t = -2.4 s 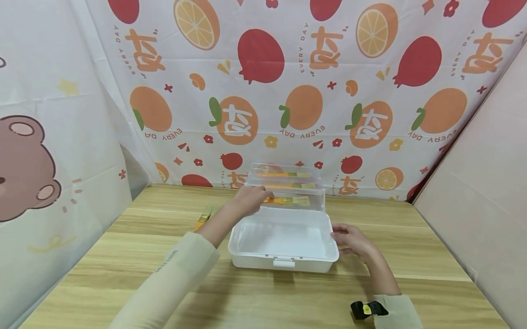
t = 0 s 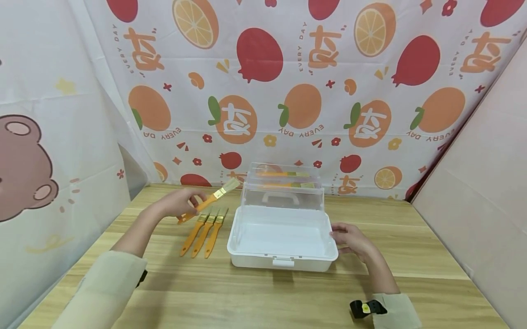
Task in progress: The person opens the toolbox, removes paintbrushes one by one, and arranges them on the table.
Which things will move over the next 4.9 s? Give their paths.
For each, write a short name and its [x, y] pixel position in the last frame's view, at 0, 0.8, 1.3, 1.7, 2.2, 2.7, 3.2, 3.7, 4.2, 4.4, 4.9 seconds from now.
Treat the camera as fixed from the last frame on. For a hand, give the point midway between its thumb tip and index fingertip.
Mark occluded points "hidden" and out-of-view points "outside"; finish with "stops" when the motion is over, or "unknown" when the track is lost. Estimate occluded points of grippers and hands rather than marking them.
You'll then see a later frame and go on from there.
orange-handled paintbrush: [208, 201] [186, 215] [184, 227] [185, 232] stops
left hand: [188, 208] [168, 221] [166, 233] [166, 237] [167, 237] [167, 237] [169, 242] [170, 242] [171, 231] [178, 220] [203, 192]

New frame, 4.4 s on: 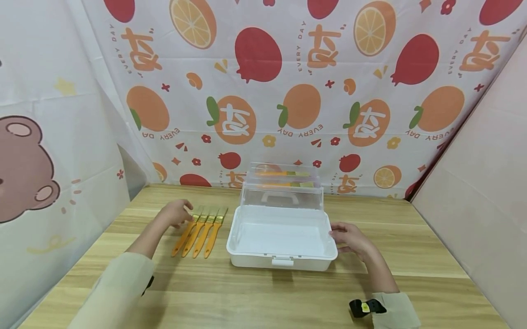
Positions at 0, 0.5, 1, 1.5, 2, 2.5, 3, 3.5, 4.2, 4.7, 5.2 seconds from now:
left hand: [178, 215] [202, 189] [240, 178] [264, 180] [268, 184] [266, 184] [265, 184] [264, 182] [265, 179] [263, 180] [260, 180]

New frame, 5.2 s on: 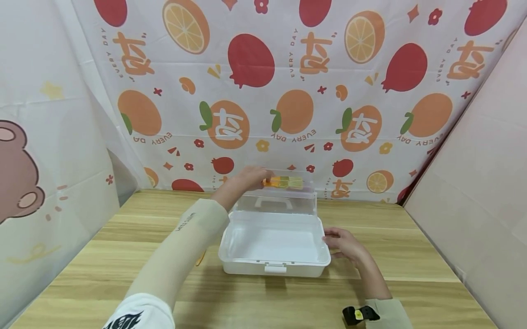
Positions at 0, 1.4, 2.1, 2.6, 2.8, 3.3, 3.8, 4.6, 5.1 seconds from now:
orange-handled paintbrush: [272, 183] [246, 184] [227, 187] [208, 195] [200, 199] [186, 207] [176, 215] [168, 231] [169, 232]
left hand: [254, 186] [224, 189] [204, 193] [186, 202] [180, 205] [166, 215] [157, 224] [150, 237] [152, 238]

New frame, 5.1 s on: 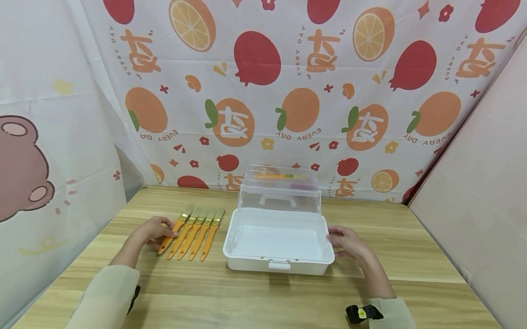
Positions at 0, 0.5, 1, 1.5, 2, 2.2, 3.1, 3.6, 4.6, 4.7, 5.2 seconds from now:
left hand: [159, 233] [157, 238] [158, 238] [158, 237] [162, 226] [172, 210] [234, 167] [260, 172] [256, 177] [256, 177] unknown

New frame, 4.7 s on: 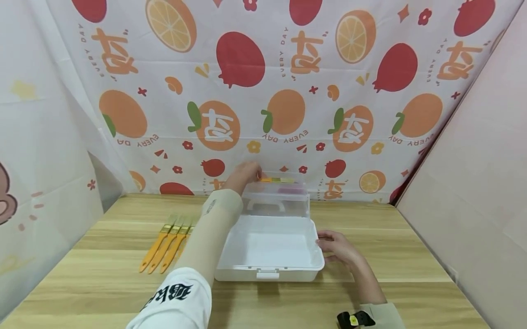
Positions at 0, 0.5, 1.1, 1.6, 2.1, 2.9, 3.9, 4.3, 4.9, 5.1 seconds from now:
orange-handled paintbrush: [267, 180] [265, 177] [262, 174] [260, 170] [260, 171] [249, 174] [229, 184] [214, 190] [196, 197] [190, 200]

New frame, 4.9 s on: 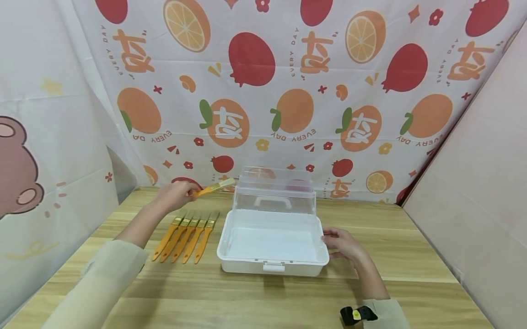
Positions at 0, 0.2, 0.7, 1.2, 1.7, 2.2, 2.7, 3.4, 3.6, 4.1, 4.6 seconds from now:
orange-handled paintbrush: [206, 191] [200, 193] [186, 200] [178, 207] [169, 213] [162, 220] [157, 230] [158, 231] stops
left hand: [182, 198] [176, 201] [163, 208] [155, 216] [146, 222] [139, 228] [137, 236] [138, 235] [139, 236] stops

